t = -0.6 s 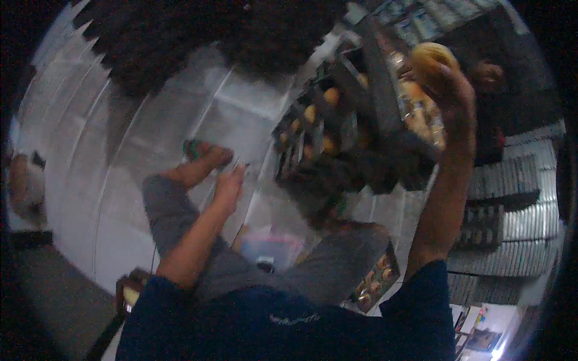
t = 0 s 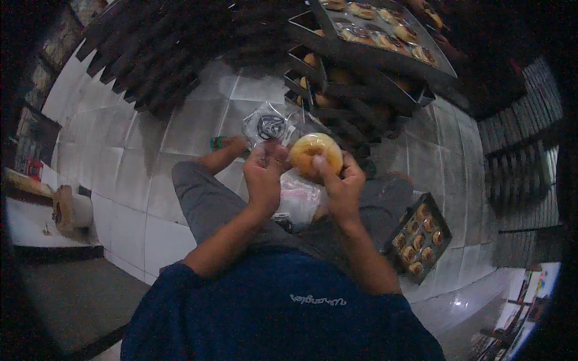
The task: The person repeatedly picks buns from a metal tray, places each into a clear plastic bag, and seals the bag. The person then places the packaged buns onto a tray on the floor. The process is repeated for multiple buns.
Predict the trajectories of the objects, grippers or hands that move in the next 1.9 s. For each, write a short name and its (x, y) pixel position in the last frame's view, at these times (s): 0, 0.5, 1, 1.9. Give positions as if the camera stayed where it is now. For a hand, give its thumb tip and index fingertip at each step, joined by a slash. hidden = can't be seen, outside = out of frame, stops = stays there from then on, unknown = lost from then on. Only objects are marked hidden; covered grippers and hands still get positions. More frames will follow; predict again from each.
round golden bun: (315, 155) (280, 186) (300, 164) (322, 170)
clear printed plastic bag: (270, 127) (280, 174) (303, 162) (322, 173)
left hand: (279, 145)/(281, 143) (251, 167)/(277, 162) (301, 181)/(299, 197) (307, 158)/(330, 165)
right hand: (320, 155)/(320, 148) (284, 207)/(289, 184) (315, 174)/(317, 170) (289, 237)/(300, 231)

